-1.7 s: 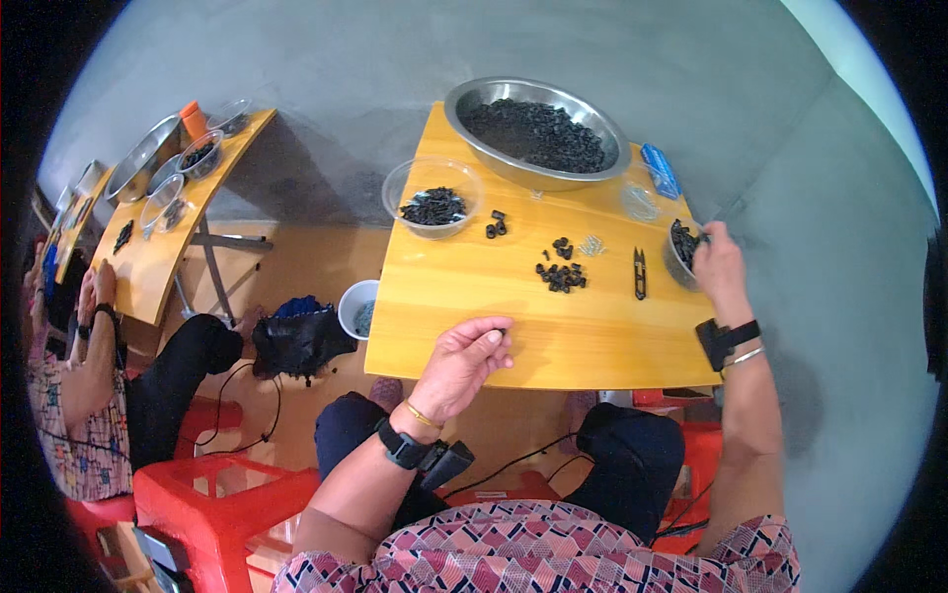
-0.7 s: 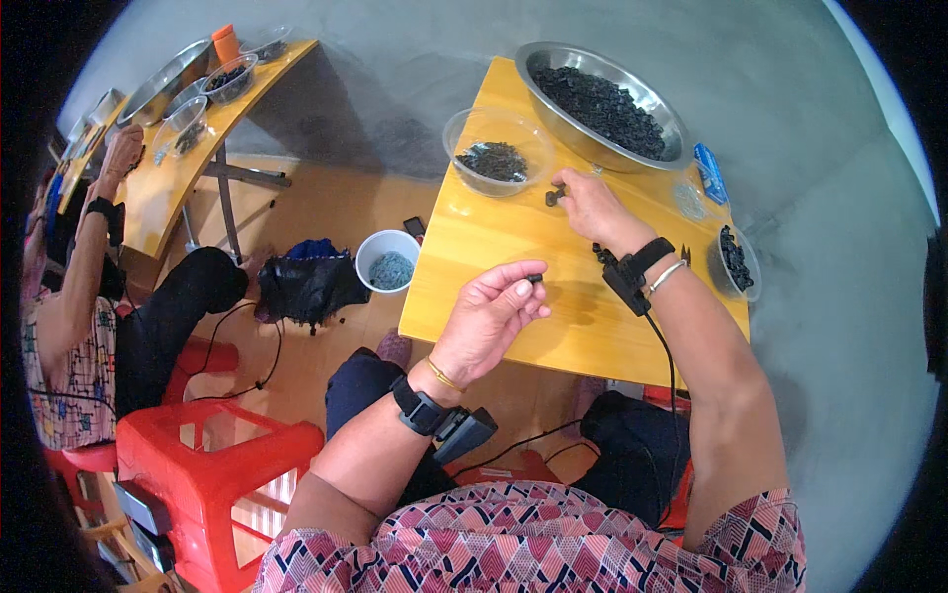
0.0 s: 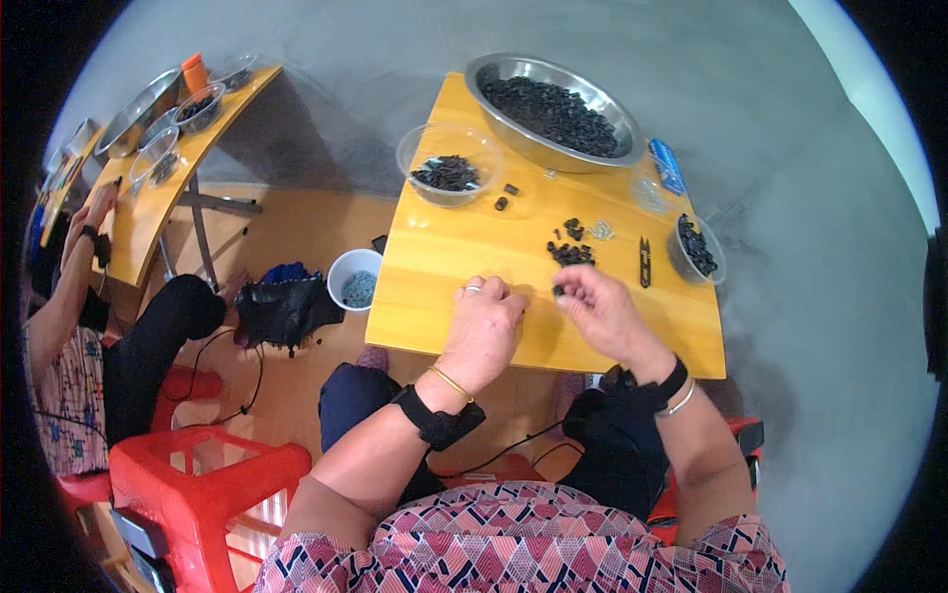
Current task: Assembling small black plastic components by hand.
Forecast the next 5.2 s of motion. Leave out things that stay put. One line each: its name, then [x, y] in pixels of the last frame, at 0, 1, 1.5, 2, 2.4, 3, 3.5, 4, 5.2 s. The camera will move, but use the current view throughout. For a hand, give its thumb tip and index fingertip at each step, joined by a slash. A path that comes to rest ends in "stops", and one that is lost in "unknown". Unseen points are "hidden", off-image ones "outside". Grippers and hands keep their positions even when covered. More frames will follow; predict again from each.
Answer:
black plastic cord-lock barrel: [558, 291] [526, 314] [528, 295] [544, 293] [547, 296] [523, 284] [501, 273] [505, 279] [541, 300]
small metal spring: hidden hidden [610, 259] [562, 299] [550, 307] hidden hidden hidden hidden
left hand: [515, 315]/[525, 302] [522, 314]/[526, 320] [515, 286]/[526, 288] [525, 292]/[542, 288] [529, 298]/[539, 293] [541, 318]/[553, 313] [488, 270]/[505, 265] [494, 278]/[507, 270] [528, 299]/[541, 291]
right hand: [564, 299]/[563, 285] [614, 241]/[612, 234] [606, 260]/[611, 260] [567, 300]/[569, 294] [557, 307]/[562, 303] [555, 323]/[558, 322] [550, 282]/[551, 273] [551, 248]/[556, 243] [578, 301]/[569, 295]

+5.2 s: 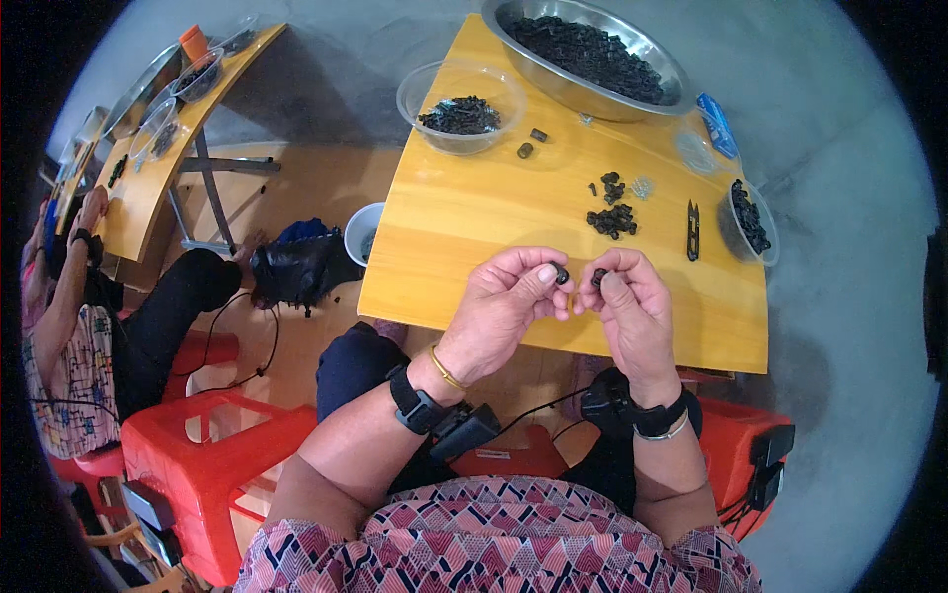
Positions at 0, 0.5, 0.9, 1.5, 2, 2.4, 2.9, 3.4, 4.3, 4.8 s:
black plastic cord-lock barrel: [560, 274] [569, 281] [574, 286] [570, 283] [567, 283] [577, 294] [588, 310] [589, 290] hidden hidden
black plastic cord-lock plunger: [598, 277] [584, 292] [580, 295] [573, 296] [577, 293] [580, 301] hidden hidden hidden hidden
left hand: [549, 268]/[566, 258] [556, 278]/[567, 266] [562, 284]/[571, 274] [564, 283]/[576, 270] [566, 289]/[572, 268] [568, 278]/[575, 280] [576, 301]/[581, 311] [569, 274]/[577, 290] [553, 281]/[568, 288] [520, 262]/[538, 268]
right hand: [610, 275]/[599, 266] [597, 285]/[595, 285] [589, 292]/[592, 289] [583, 297]/[576, 270] [578, 303]/[564, 268] [576, 306]/[573, 268] [567, 324]/[566, 289] [584, 299]/[595, 279] [635, 193]/[632, 183] [545, 168]/[543, 160]

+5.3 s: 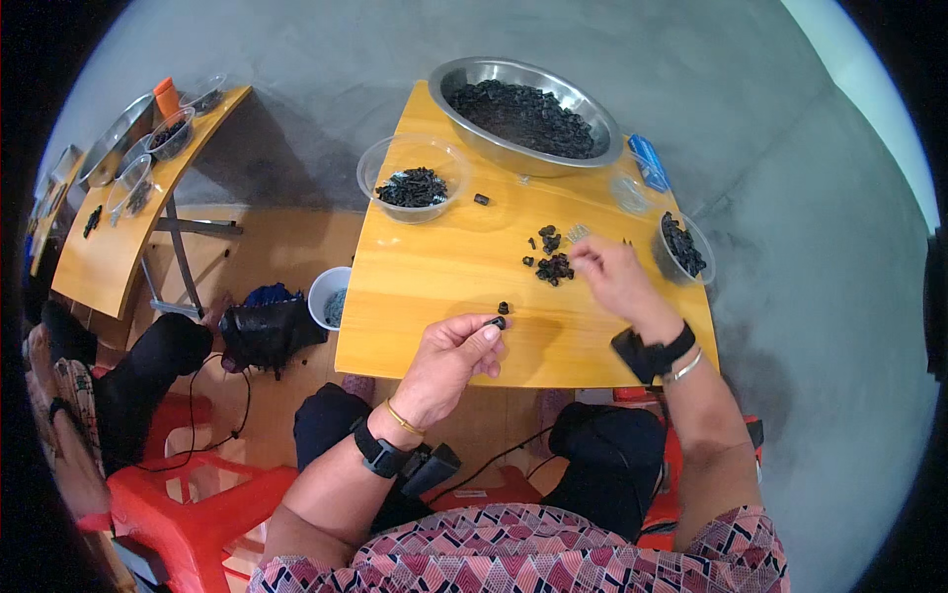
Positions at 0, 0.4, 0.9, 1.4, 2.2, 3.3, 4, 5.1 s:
black plastic cord-lock plunger: [504, 308] [504, 308] [504, 308] [504, 308] [504, 308] [504, 308] [527, 328] [514, 341]
black plastic cord-lock barrel: [498, 323] [496, 326] [488, 322] [488, 331] [479, 336] [505, 355] [477, 326] [491, 345]
small metal spring: hidden hidden [568, 264] [517, 321] [521, 325] hidden hidden hidden
left hand: [493, 328]/[508, 327] [487, 331]/[503, 325] [491, 319]/[505, 312] [493, 324]/[507, 317] [508, 332]/[516, 316] [523, 364]/[529, 351] [488, 321]/[500, 308] [498, 336]/[507, 324]
right hand: [578, 264]/[575, 257] [575, 234]/[573, 230] [577, 264]/[574, 260] [528, 320]/[528, 313] [530, 325]/[530, 316] [542, 351]/[540, 343] [536, 330]/[530, 322] [520, 344]/[523, 336]

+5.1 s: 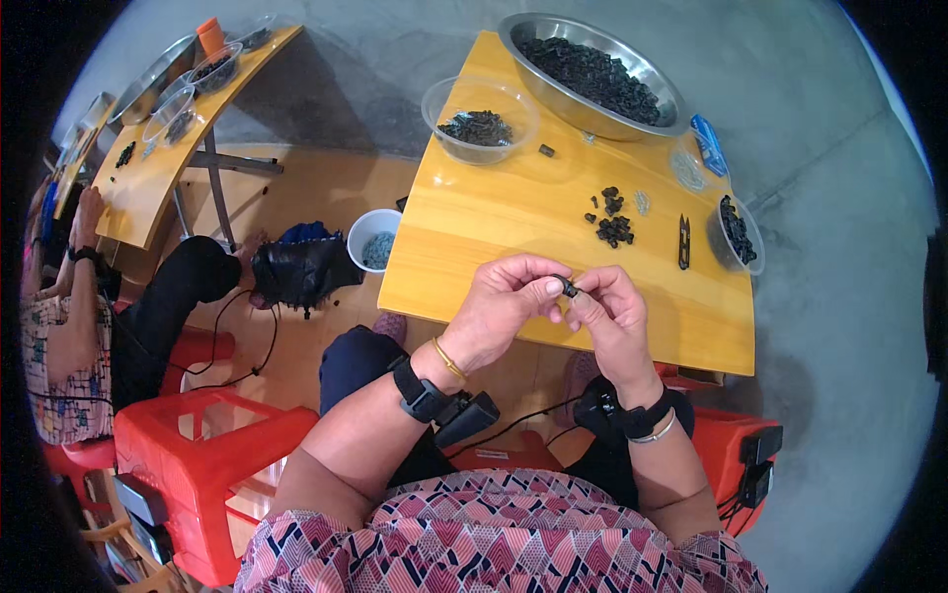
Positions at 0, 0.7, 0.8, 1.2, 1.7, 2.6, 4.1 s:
black plastic cord-lock barrel: [564, 285] [565, 276] [566, 277] [562, 273] [562, 275] [584, 305] hidden
left hand: [556, 285]/[565, 274] [558, 277]/[569, 266] [557, 278]/[569, 266] [552, 276]/[563, 259] [560, 284]/[573, 265] [568, 293]/[580, 302] [564, 288]/[581, 286]
right hand: [577, 296]/[580, 289] [580, 292]/[583, 288] [578, 291]/[584, 287] [567, 289]/[576, 284] [566, 298]/[577, 296] [562, 317]/[568, 288] [748, 237]/[751, 223]

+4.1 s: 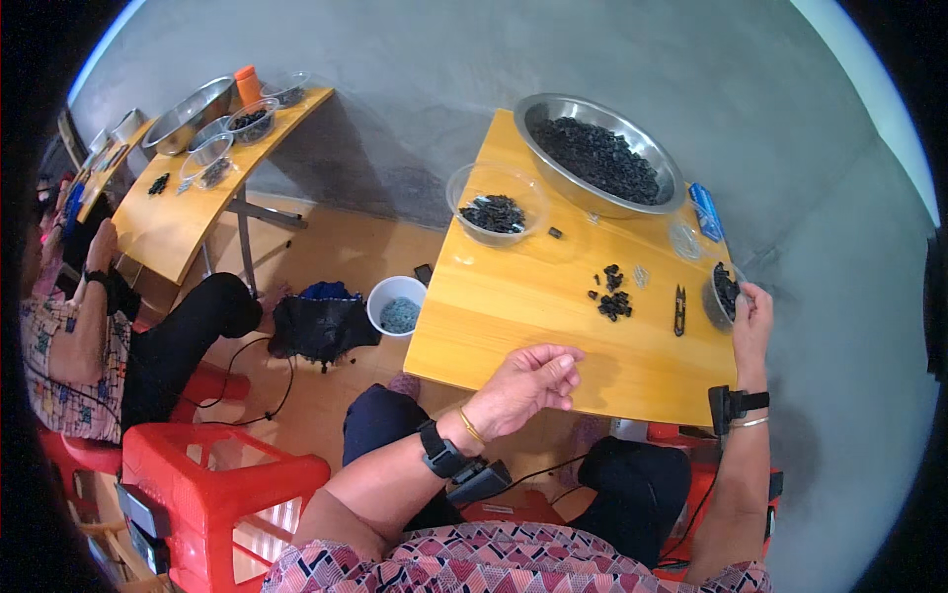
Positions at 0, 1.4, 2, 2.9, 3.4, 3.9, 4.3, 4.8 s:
black plastic cord-lock barrel: [555, 233] [551, 348] [551, 352] [558, 340] [554, 335] [565, 351] [564, 364] [570, 370]
small metal spring: hidden hidden hidden [590, 345] [585, 349] [577, 351] [575, 365] [583, 370]
left hand: [566, 359]/[581, 357] [549, 352]/[564, 343] [552, 357]/[561, 346] [550, 342]/[565, 327] [553, 340]/[564, 324] [567, 363]/[571, 345] [567, 372]/[568, 359] [573, 377]/[576, 369]
right hand: [739, 298]/[743, 285] [658, 288]/[658, 285] [643, 270]/[645, 268] [597, 350]/[598, 340] [594, 351]/[595, 342] [590, 353]/[591, 348] [587, 365]/[583, 361] [593, 372]/[591, 363]

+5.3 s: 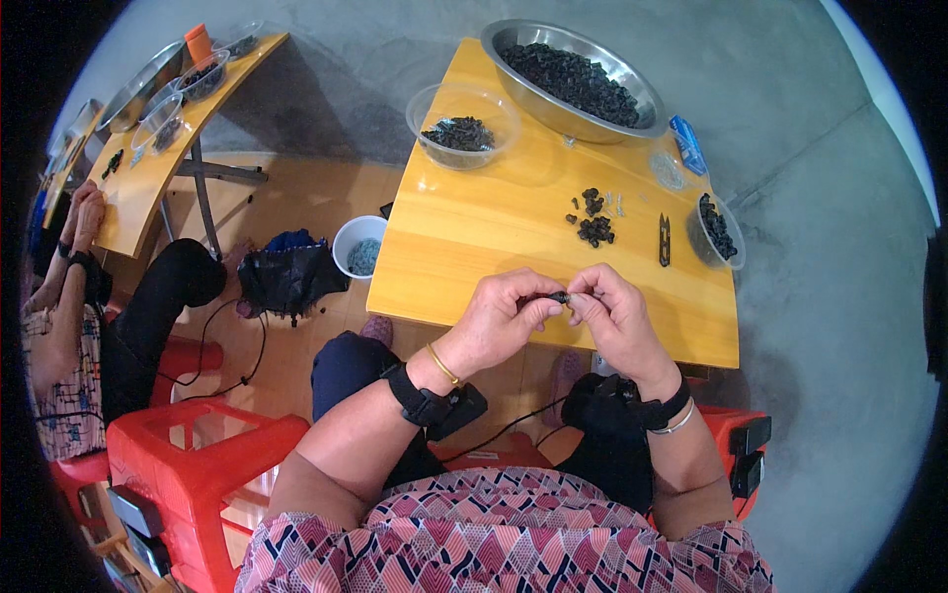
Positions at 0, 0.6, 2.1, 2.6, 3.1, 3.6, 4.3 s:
black plastic cord-lock barrel: [555, 298] [550, 296] [536, 268] [545, 270] [545, 276] [548, 273] [546, 283]
black plastic cord-lock plunger: hidden hidden [567, 261] [566, 263] [555, 273] [564, 269] [552, 285]
left hand: [557, 308]/[561, 297] [556, 304]/[562, 296] [535, 275]/[549, 262] [536, 276]/[546, 264] [544, 282]/[552, 272] [541, 279]/[552, 266] [535, 275]/[552, 270]
right hand: [576, 298]/[576, 293] [573, 298]/[572, 291] [572, 263]/[567, 257] [571, 262]/[568, 256] [563, 274]/[562, 268] [571, 270]/[572, 262] [555, 289]/[564, 281]

